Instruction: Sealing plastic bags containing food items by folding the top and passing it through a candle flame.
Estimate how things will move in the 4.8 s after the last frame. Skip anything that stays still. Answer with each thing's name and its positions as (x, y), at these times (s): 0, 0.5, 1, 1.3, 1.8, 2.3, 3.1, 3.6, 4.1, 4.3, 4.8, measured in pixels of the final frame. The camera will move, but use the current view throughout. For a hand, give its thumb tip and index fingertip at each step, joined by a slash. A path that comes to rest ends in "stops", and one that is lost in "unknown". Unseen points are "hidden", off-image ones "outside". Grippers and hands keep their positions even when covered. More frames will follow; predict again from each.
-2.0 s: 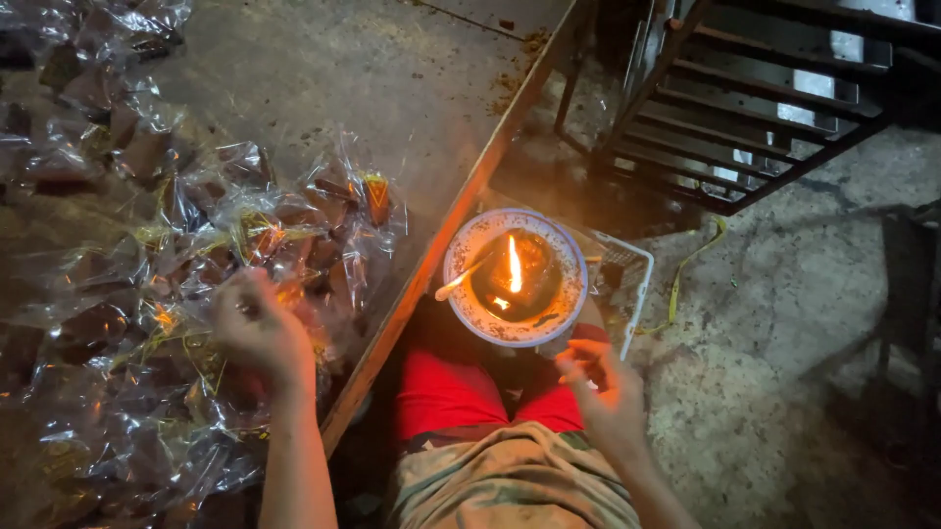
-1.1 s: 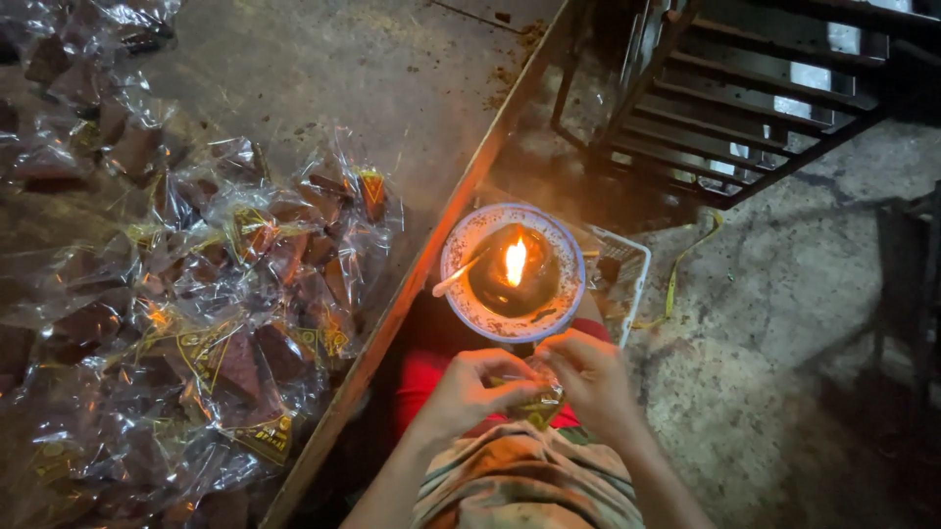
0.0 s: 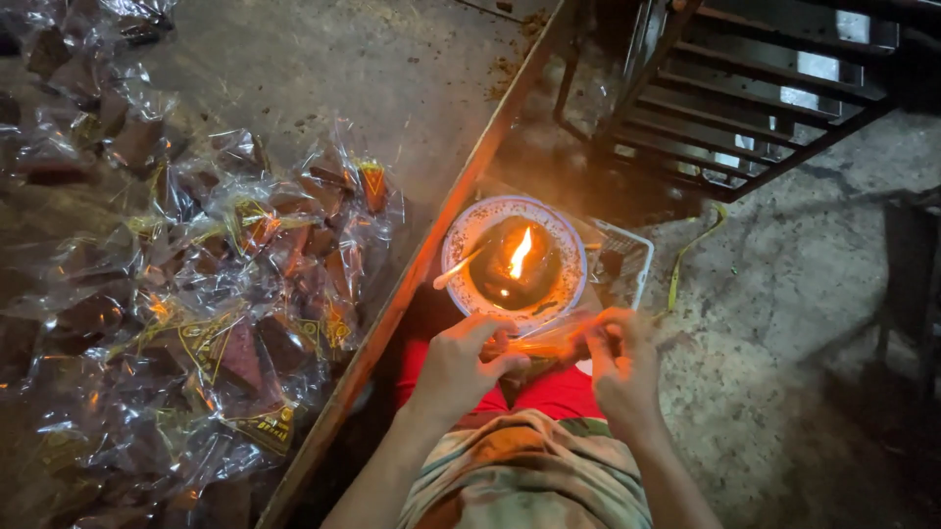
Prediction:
bagged brown triangular snack: (538, 353) (522, 354) (509, 324) (509, 329) (528, 360) (633, 293) hidden hidden hidden hidden hidden
bagged brown triangular snack: (338, 323) (338, 323) (338, 323) (338, 323) (338, 323) (392, 347) (486, 390) (536, 375) (546, 360) (538, 356) (521, 352)
left hand: (524, 363)/(514, 332) (491, 325)/(495, 323) (513, 323)/(514, 336) (514, 318)/(510, 329) (538, 379)/(539, 337) (389, 285)/(357, 255) (498, 347)/(497, 338) (526, 352)/(530, 350) (525, 363)/(521, 355) (511, 353)/(511, 345) (506, 336)/(504, 336)
right hand: (593, 328)/(591, 330) (557, 341)/(574, 354) (587, 330)/(600, 327) (558, 325)/(558, 325) (553, 349)/(568, 367) (652, 320)/(650, 330) (494, 365)/(478, 351) (575, 343)/(547, 348) (565, 343)/(582, 341) (548, 360)/(561, 344) (558, 339)/(557, 333)

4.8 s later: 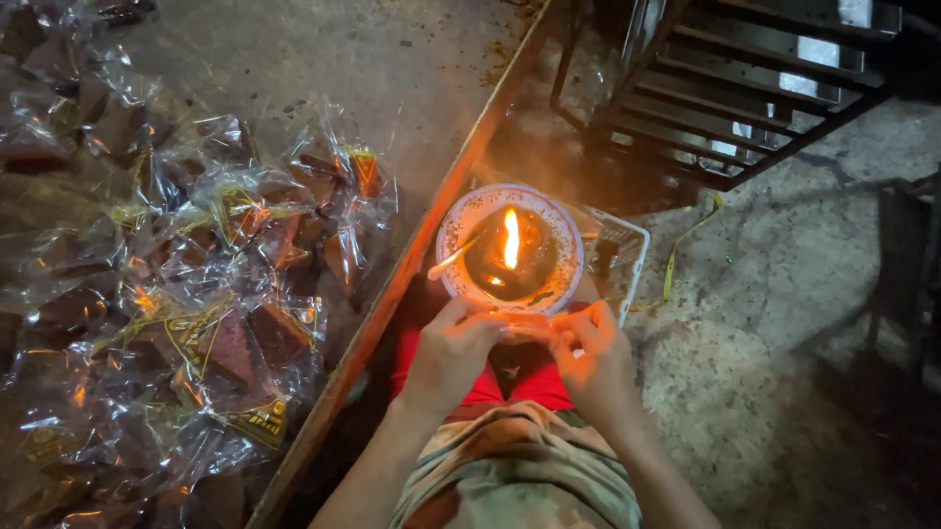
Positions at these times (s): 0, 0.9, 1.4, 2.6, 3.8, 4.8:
bagged brown triangular snack: (518, 344) (510, 318) (518, 337) hidden hidden hidden
bagged brown triangular snack: (341, 256) (341, 256) (341, 256) (428, 299) (518, 350) (525, 351)
left hand: (502, 328)/(500, 328) (525, 307)/(515, 323) (537, 360)/(531, 327) (411, 297)/(416, 294) (508, 342)/(507, 336) (533, 357)/(524, 324)
right hand: (555, 330)/(554, 324) (566, 311)/(579, 329) (531, 306)/(542, 331) (507, 367)/(569, 265) (535, 332)/(540, 331) (538, 337)/(553, 333)

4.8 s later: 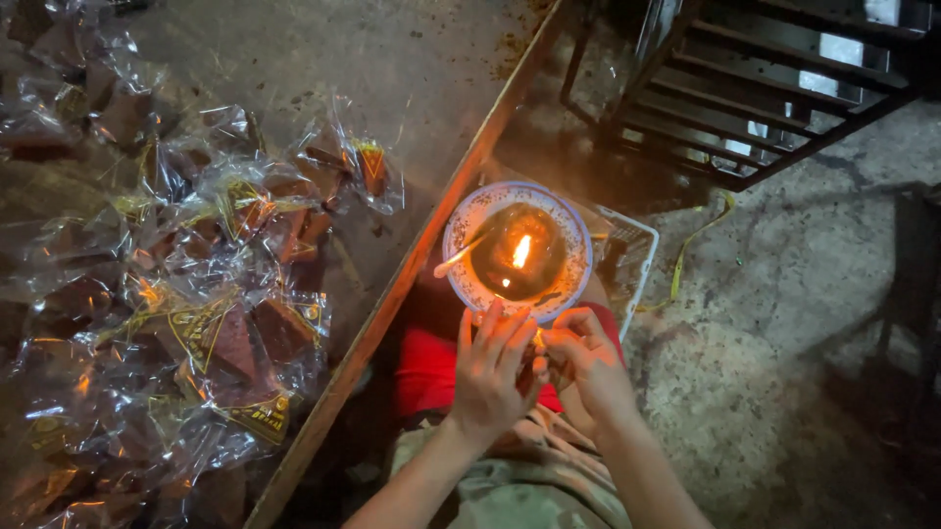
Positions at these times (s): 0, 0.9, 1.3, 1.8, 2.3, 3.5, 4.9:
bagged brown triangular snack: (532, 353) (540, 330) (551, 370) hidden hidden hidden hidden
bagged brown triangular snack: (291, 182) (291, 182) (291, 182) (272, 200) (302, 247) (458, 305) (507, 376)
left hand: (540, 360)/(532, 326) (546, 342)/(541, 331) (532, 391)/(565, 332) (310, 204)/(294, 189) (250, 238)/(250, 230) (391, 290)/(366, 263) (515, 387)/(502, 337)
right hand: (545, 339)/(561, 335) (536, 309)/(540, 321) (541, 364)/(527, 344) (628, 326)/(630, 323) (510, 337)/(515, 315) (519, 346)/(540, 307) (535, 353)/(528, 336)

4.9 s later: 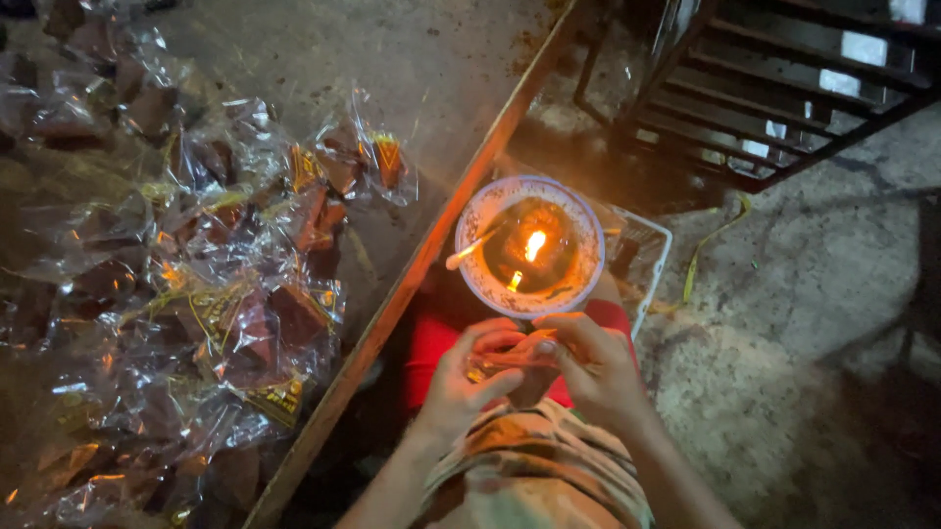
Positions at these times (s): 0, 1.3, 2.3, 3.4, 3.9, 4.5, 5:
bagged brown triangular snack: (515, 364) (529, 363) (544, 343) (540, 341) (528, 306) (538, 317) (578, 363)
left hand: (522, 377)/(510, 328) (539, 364)/(532, 366) (535, 352)/(526, 338) (538, 344)/(546, 315) (534, 297)/(529, 316) (562, 327)/(541, 312) (561, 424)/(576, 318)
right hand: (543, 343)/(536, 327) (547, 335)/(558, 346) (549, 338)/(567, 322) (544, 324)/(572, 339) (578, 296)/(582, 311) (540, 287)/(549, 306) (569, 355)/(559, 356)

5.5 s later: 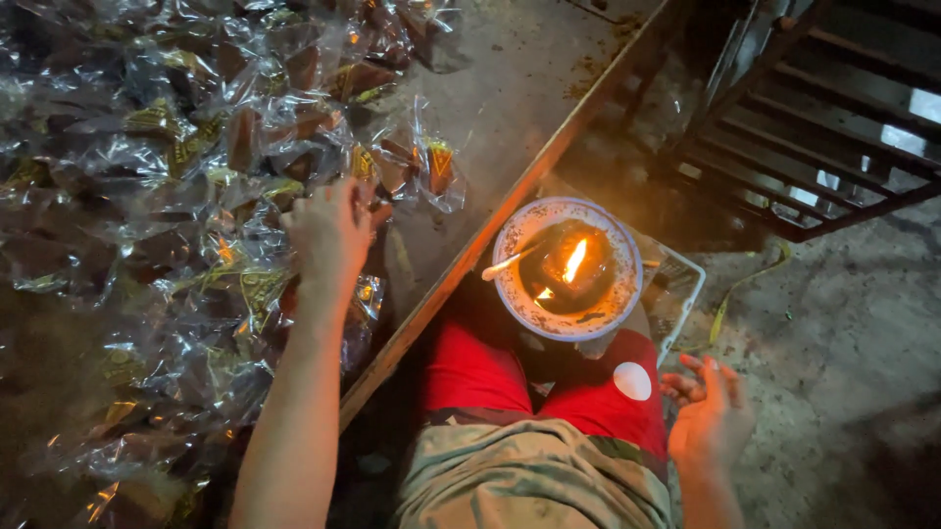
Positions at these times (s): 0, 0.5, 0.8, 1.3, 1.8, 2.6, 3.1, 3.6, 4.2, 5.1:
bagged brown triangular snack: (357, 220) (556, 374) (563, 388) (553, 377) (539, 408) (554, 385) (576, 373) (556, 381) (543, 357) (570, 394)
left hand: (368, 211)/(356, 193) (552, 360)/(559, 349) (568, 364)/(570, 371) (551, 314)/(554, 340) (537, 346)/(556, 348) (547, 350)/(556, 360) (563, 367)/(554, 353) (559, 361)/(555, 359) (570, 380)/(563, 351) (573, 406)/(565, 381)
right hand: (708, 362)/(707, 367) (554, 359)/(558, 345) (575, 374)/(584, 376) (563, 368)/(566, 373) (579, 398)/(566, 416) (567, 373)/(568, 368) (627, 348)/(628, 334) (558, 378)/(567, 391) (580, 360)/(576, 364) (605, 358)/(600, 367)

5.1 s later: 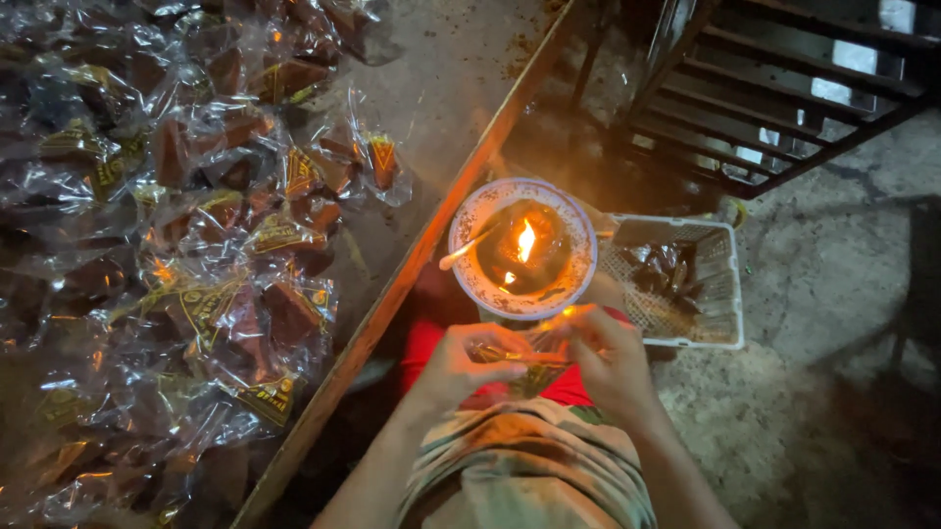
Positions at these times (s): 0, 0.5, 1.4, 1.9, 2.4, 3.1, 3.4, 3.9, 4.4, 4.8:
bagged brown triangular snack: (526, 364) (539, 331) (531, 332) (517, 311) (520, 318) (674, 302) hidden hidden hidden hidden
bagged brown triangular snack: (303, 172) (303, 172) (303, 172) (303, 172) (303, 172) (303, 172) (289, 165) (238, 167) (474, 316) (500, 313)
left hand: (529, 375)/(520, 353) (509, 345)/(518, 312) (532, 345)/(528, 313) (546, 291)/(531, 307) (558, 339)/(531, 305) (344, 198)/(348, 172) (320, 181)/(294, 163) (249, 183)/(244, 169) (511, 340)/(483, 288) (472, 290)/(488, 277)
right hand: (556, 325)/(551, 333) (559, 332)/(564, 324) (546, 315)/(571, 329) (540, 280)/(539, 291) (537, 290)/(556, 309) (701, 322)/(685, 334) (654, 324)/(657, 325) (630, 315)/(635, 304) (494, 309)/(490, 307) (510, 327)/(520, 310)

